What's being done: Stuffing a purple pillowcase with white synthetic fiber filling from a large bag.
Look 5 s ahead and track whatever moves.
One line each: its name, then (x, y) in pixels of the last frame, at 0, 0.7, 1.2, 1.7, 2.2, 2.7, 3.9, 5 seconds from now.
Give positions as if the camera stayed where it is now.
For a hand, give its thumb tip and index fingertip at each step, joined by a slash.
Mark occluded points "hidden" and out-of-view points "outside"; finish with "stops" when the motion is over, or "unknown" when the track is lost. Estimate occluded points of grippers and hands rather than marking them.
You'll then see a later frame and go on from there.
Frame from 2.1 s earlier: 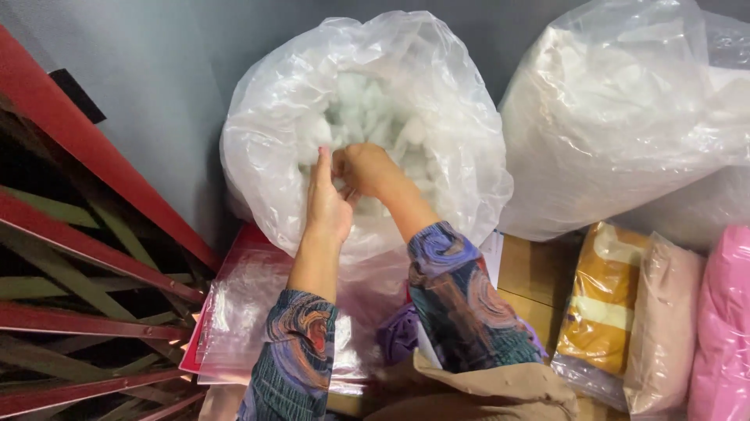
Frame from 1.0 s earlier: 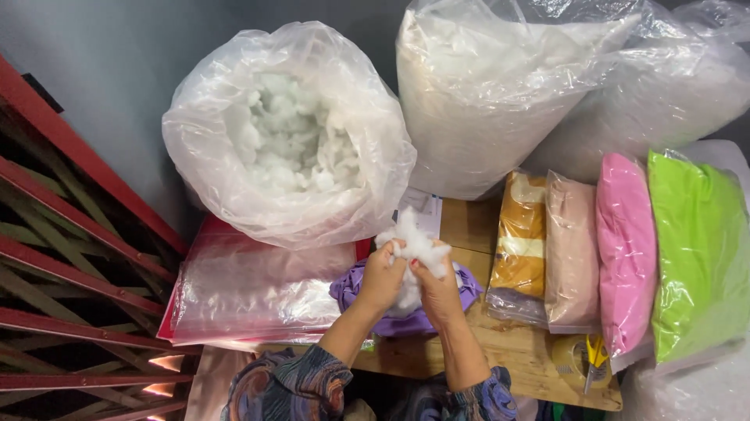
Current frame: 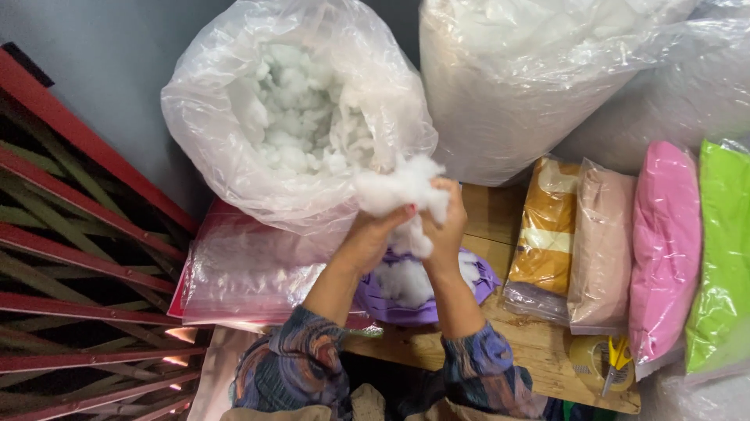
clump of white fiber filling: (407, 196) (412, 196) (389, 211) (401, 229) (407, 226) (423, 259) (419, 269) (414, 274)
left hand: (421, 215)/(403, 181) (333, 180)/(306, 128) (395, 216)/(391, 199) (390, 233)/(389, 227) (394, 230)/(394, 226) (415, 263)/(417, 254) (408, 287)/(415, 268) (394, 282)/(404, 268)
right hand: (416, 202)/(427, 185) (412, 191)/(407, 180) (395, 202)/(387, 188) (411, 222)/(408, 215) (416, 223)/(406, 212) (428, 272)/(426, 256) (424, 293)/(420, 270) (426, 290)/(422, 265)

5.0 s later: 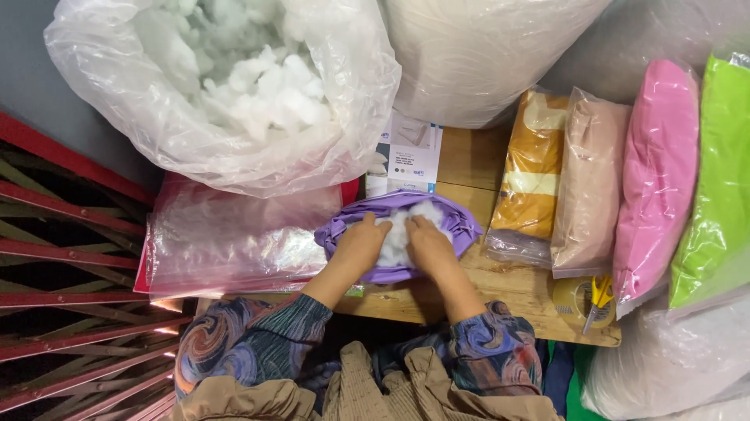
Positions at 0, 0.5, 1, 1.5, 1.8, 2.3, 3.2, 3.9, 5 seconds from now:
left hand: (376, 242)/(386, 226) (380, 233)/(394, 196) (418, 262)/(426, 246) (389, 254)/(387, 232) (401, 256)/(401, 230) (382, 246)/(386, 220) (409, 250)/(408, 246) (414, 266)/(413, 258) (291, 144)/(274, 119)
right hand: (412, 247)/(408, 221) (416, 237)/(419, 206) (435, 237)/(427, 207) (439, 243)/(429, 216) (432, 241)/(431, 211) (409, 233)/(399, 215) (436, 258)/(432, 254) (453, 246)/(449, 234) (335, 187)/(330, 157)

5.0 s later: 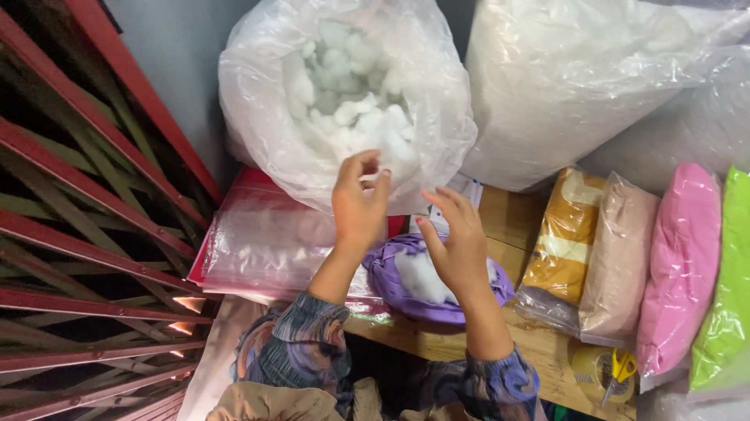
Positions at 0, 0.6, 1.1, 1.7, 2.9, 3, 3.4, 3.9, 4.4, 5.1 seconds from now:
clump of white fiber filling: (381, 134) (363, 144) (415, 212) (446, 242) (473, 250) (466, 250) (472, 251) (483, 250) (458, 251) (454, 260)
left hand: (387, 175)/(379, 152) (354, 157)/(344, 148) (401, 193)/(386, 173) (425, 250)/(451, 244) (479, 274)/(462, 225) (481, 287)/(464, 229) (448, 239)/(452, 230) (432, 222)/(433, 218) (448, 238)/(437, 230) (414, 250)/(410, 238)
right hand: (419, 217)/(422, 192) (373, 154)/(374, 145) (416, 258)/(418, 248) (438, 254)/(458, 213) (465, 254)/(477, 239) (463, 253)/(472, 237) (497, 243)/(497, 236) (540, 247)/(544, 243) (464, 267)/(475, 235) (485, 268)/(490, 258)

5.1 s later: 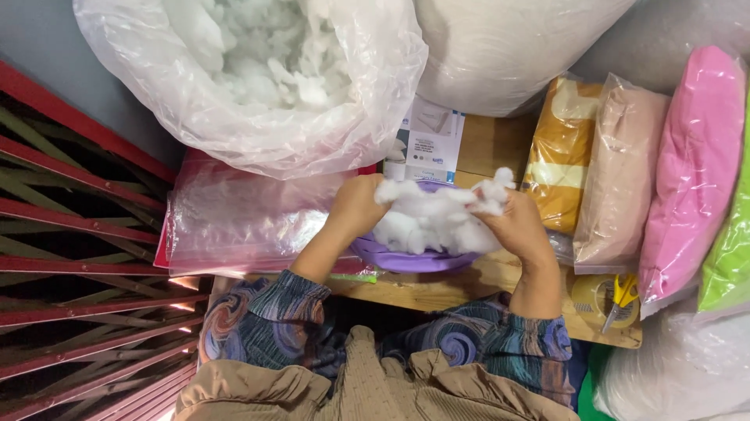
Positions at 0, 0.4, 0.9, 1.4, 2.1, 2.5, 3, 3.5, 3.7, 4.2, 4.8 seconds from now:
clump of white fiber filling: (436, 208) (425, 218) (407, 219) (415, 219) (398, 214) (400, 214) hidden hidden hidden hidden hidden
left hand: (391, 204)/(386, 192) (388, 224)/(377, 186) (388, 217)/(380, 201) (392, 240)/(392, 236) (368, 219)/(369, 216) (377, 212)/(377, 204) (391, 210)/(399, 196) (384, 216)/(369, 192) (383, 226)/(382, 199) (372, 202)/(358, 195) (355, 192)/(362, 187)
right hand: (470, 212)/(475, 200) (448, 215)/(454, 204) (427, 225)/(422, 215) (432, 220)/(422, 188) (405, 231)/(392, 214) (403, 227)/(390, 210) (400, 224)/(394, 212) (411, 234)/(402, 216) (397, 236)/(390, 221) (402, 227)/(401, 214) (413, 218)/(411, 200)

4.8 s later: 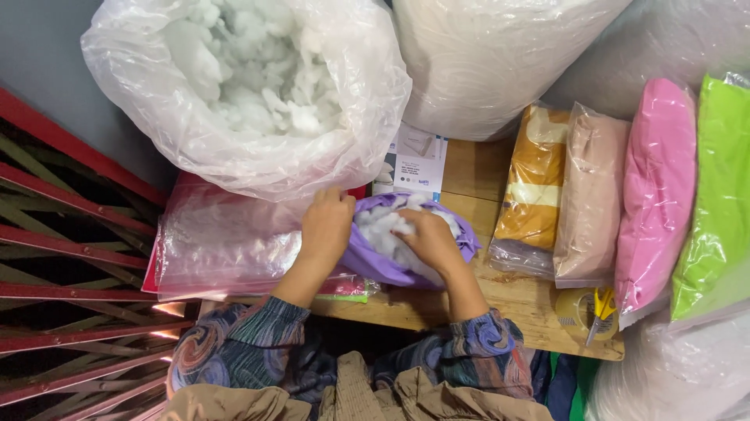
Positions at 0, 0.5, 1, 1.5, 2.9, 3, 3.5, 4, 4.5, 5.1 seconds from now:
purple pillowcase: (408, 241) (394, 239) (397, 240) (391, 243) (402, 244) stops
left hand: (342, 210)/(348, 206) (415, 239)/(415, 236) (381, 267)/(377, 242) (405, 250)/(392, 232) (401, 233)/(407, 225) (407, 251)/(409, 240) (384, 257)/(390, 241) (382, 256)/(387, 246) (409, 254)/(417, 225) (419, 254)/(418, 234)
right hand: (398, 234)/(395, 218) (439, 229)/(433, 178) (421, 241)/(419, 222) (426, 255)/(422, 218) (420, 235)/(418, 223) (417, 238)/(414, 229) (412, 262)/(412, 248) (443, 251)/(442, 234) (423, 257)/(421, 233) (484, 241)/(478, 238)

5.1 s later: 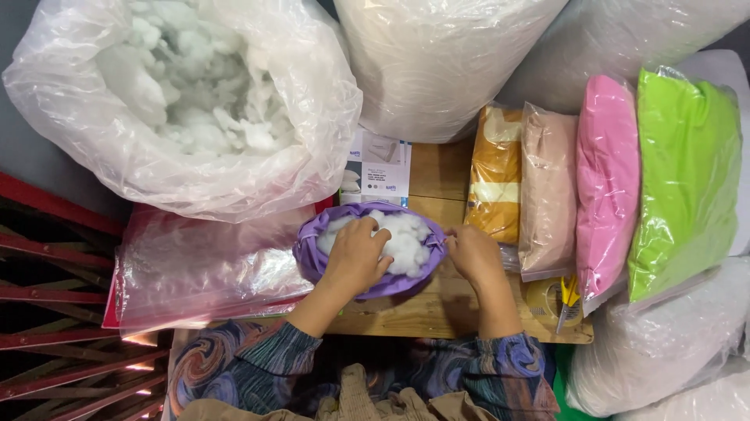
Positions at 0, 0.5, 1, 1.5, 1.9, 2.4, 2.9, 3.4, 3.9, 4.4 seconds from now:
purple pillowcase: (370, 248) (371, 244) (374, 245) (387, 247) (383, 249) (386, 248) (388, 249) (392, 266) (370, 242) (382, 238)
left hand: (389, 259)/(386, 239) (402, 264)/(414, 242) (401, 259)/(405, 243) (324, 241)/(324, 231) (339, 251)/(326, 251) (328, 228)/(324, 229) (353, 249)/(351, 263) (356, 270)/(345, 259) (322, 225)/(321, 223) (320, 225)/(322, 227)
right hand: (452, 241)/(447, 238) (431, 242)/(439, 251) (443, 234)/(451, 228) (365, 270)/(370, 238) (384, 256)/(392, 247) (378, 249)/(379, 228) (365, 272)/(361, 253) (418, 239)/(430, 206) (417, 235)/(419, 202) (358, 260)/(357, 249)

